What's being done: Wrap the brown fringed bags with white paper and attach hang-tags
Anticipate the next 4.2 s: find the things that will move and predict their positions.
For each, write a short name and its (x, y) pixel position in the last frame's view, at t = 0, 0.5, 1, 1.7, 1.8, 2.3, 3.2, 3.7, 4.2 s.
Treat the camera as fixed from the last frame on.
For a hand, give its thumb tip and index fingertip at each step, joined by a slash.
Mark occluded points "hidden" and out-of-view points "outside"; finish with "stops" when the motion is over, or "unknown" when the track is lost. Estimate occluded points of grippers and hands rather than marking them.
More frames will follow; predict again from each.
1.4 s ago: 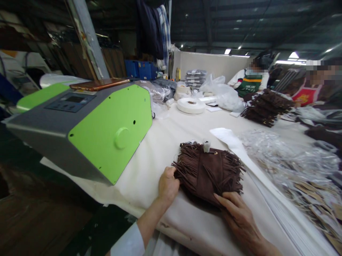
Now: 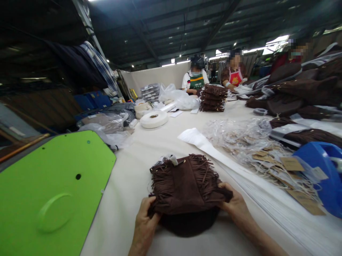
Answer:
left hand: (161, 210)/(157, 202) (157, 207)/(152, 195) (158, 207)/(154, 201) (155, 210)/(151, 215) (152, 212)/(150, 215) (185, 213)/(195, 197) (195, 234)/(192, 215) (191, 206)/(188, 187) (192, 205)/(189, 186)
right hand: (212, 198)/(217, 195) (213, 200)/(213, 190) (213, 197)/(218, 194) (214, 199)/(219, 200) (214, 199)/(219, 201) (214, 198)/(218, 199) (190, 195)/(185, 179) (203, 181)/(198, 173) (174, 163)/(172, 162)

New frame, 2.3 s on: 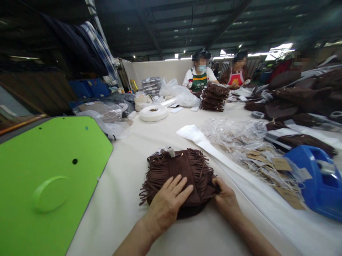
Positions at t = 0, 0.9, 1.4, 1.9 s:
left hand: (180, 199)/(192, 186) (188, 218)/(187, 202) (186, 195)/(185, 176) (186, 194)/(185, 177)
right hand: (209, 189)/(212, 190) (185, 185)/(182, 170) (200, 172)/(195, 165) (173, 154)/(171, 153)

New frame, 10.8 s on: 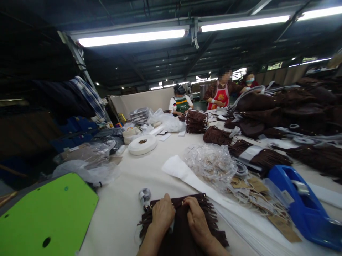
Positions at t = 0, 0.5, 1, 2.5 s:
brown fringed bag: (182, 226) (181, 228) (180, 228) (180, 212)
left hand: (170, 206)/(169, 201) (170, 212)/(170, 213) (175, 189)/(175, 192) (181, 195)/(183, 202)
right hand: (190, 214)/(182, 209) (190, 218)/(181, 207) (189, 219)/(180, 214) (200, 181)/(198, 182)

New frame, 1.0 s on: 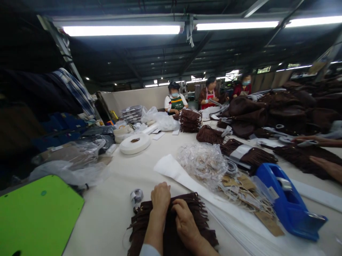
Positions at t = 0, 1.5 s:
brown fringed bag: (171, 228) (171, 211)
left hand: (167, 188)/(166, 191) (173, 194)/(174, 201)
right hand: (180, 218)/(170, 214) (192, 179)/(190, 180)

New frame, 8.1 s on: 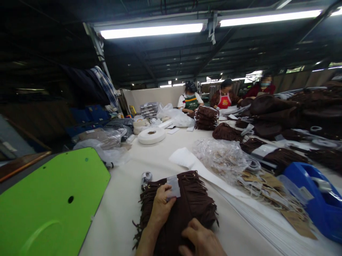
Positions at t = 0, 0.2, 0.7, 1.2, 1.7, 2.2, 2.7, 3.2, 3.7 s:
white paper strip: (173, 187) (175, 191) (175, 182) (180, 181) (173, 177) (171, 196) (174, 209) (179, 215) (178, 219)
left hand: (175, 198)/(177, 195) (173, 198)/(174, 190) (174, 197)/(171, 186) (169, 192)/(168, 188) (170, 200)/(171, 187) (171, 199)/(173, 196) (162, 205)/(168, 188) (163, 201)/(168, 189) (163, 200)/(166, 189)
right hand: (185, 245)/(181, 237) (187, 205)/(180, 182) (179, 181)/(176, 187) (181, 180)/(180, 188) (175, 177)/(167, 177) (177, 197)/(166, 199) (177, 210)/(173, 215) (181, 222)/(174, 222) (183, 239)/(176, 239)

